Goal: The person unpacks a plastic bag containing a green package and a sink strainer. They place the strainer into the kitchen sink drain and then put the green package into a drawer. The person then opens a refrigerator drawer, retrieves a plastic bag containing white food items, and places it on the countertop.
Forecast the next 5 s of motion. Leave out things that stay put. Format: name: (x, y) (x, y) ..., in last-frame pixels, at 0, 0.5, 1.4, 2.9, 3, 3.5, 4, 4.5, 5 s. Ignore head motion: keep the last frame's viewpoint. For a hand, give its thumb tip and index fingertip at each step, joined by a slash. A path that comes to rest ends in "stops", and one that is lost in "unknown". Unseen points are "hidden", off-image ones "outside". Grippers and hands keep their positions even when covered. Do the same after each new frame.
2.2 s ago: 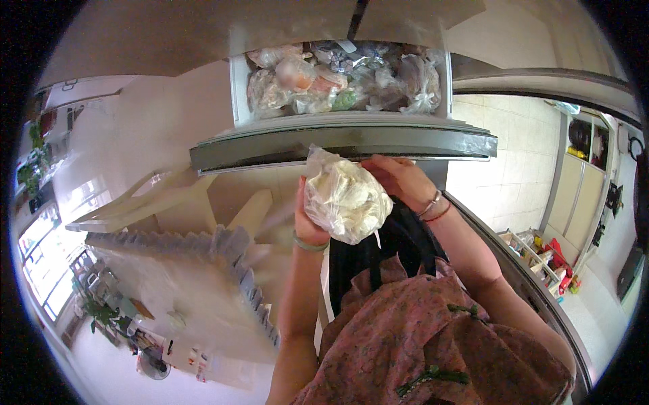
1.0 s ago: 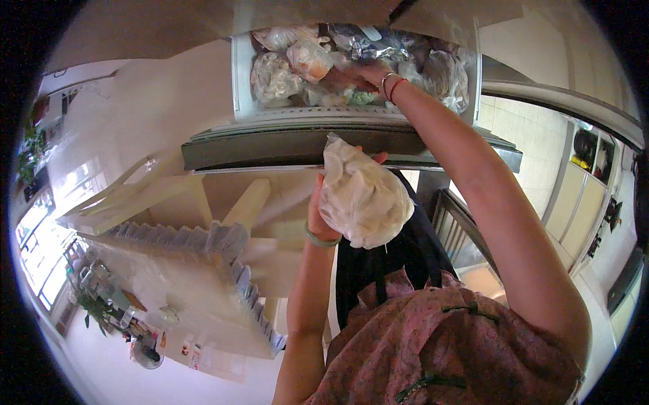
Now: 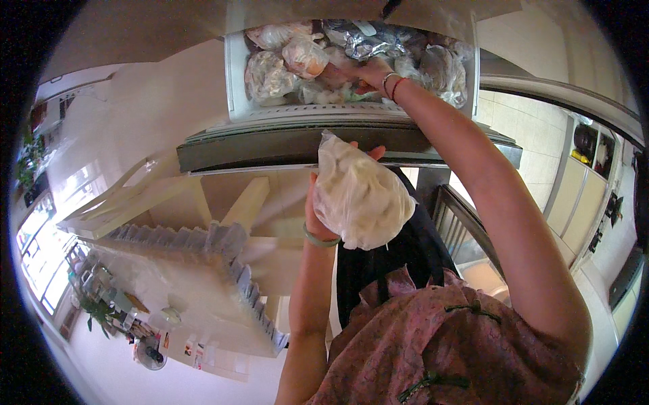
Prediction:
plastic bag of white food: (362, 196) (357, 193) (347, 186) (332, 187) (332, 187) (319, 186) (322, 187) (326, 188) (331, 191)
small plastic bag of pink meat: (304, 57) (304, 57) (301, 55) (323, 77) (325, 76) (322, 68) (317, 72) (317, 62) (319, 59)
right hand: (338, 70)/(353, 78) (353, 77)/(356, 80) (299, 69)/(306, 37) (335, 51)/(316, 62) (335, 51)/(317, 61) (340, 44)/(319, 62) (334, 60)/(322, 59) (313, 83)/(308, 49) (315, 67)/(326, 37)

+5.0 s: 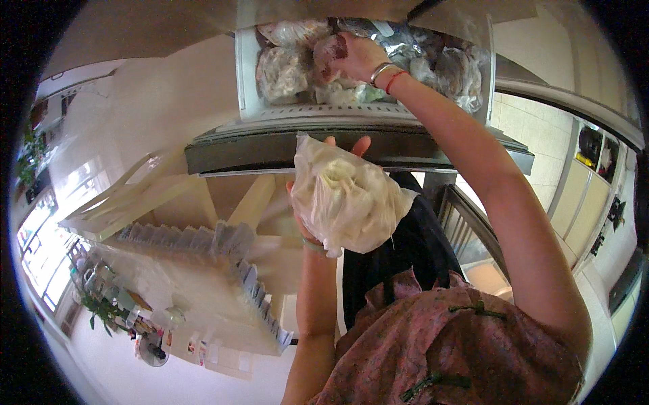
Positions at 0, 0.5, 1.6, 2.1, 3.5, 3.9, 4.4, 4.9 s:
plastic bag of white food: (349, 196) (347, 199) (346, 209) (347, 217) (409, 227) (558, 238) (608, 241) (623, 210)
freezer drawer with gray front: (361, 109) (364, 112) (369, 108) (364, 96) (354, 57) (354, 57) (354, 57) hidden
left hand: (283, 186)/(331, 138) (290, 184)/(325, 149) (288, 196)/(330, 155) (289, 210)/(327, 163) (343, 174)/(405, 158) (558, 208)/(562, 202) (618, 221)/(612, 221) (630, 189)/(624, 199)
right hand: (328, 67)/(339, 36) (418, 155)/(400, 176) (411, 148)/(384, 150) (410, 132)/(381, 136) (510, 197)/(457, 161) (579, 231)/(571, 204) (610, 243)/(610, 225) (622, 222)/(622, 208)

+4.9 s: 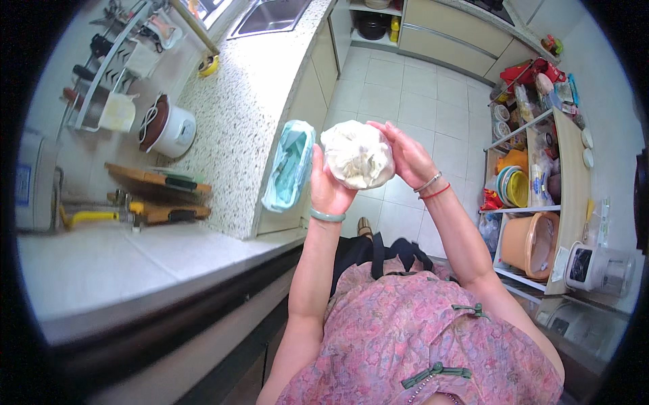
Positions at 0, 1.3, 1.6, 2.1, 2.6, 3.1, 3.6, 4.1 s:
plastic bag of white food: (358, 155) (283, 40) (274, 42) (273, 44) (272, 43) (271, 38) stops
left hand: (313, 145)/(347, 131) (261, 46)/(271, 42) (257, 48)/(266, 45) (257, 51)/(263, 51) (256, 49)/(259, 54) (254, 25)/(249, 30) (281, 8)/(284, 5) (268, 65)/(259, 61)
right hand: (389, 123)/(366, 126) (285, 31)/(282, 32) (278, 32)/(275, 32) (276, 36)/(273, 35) (277, 35)/(276, 36) (291, 6)/(285, 17) outside (276, 22)/(262, 43)

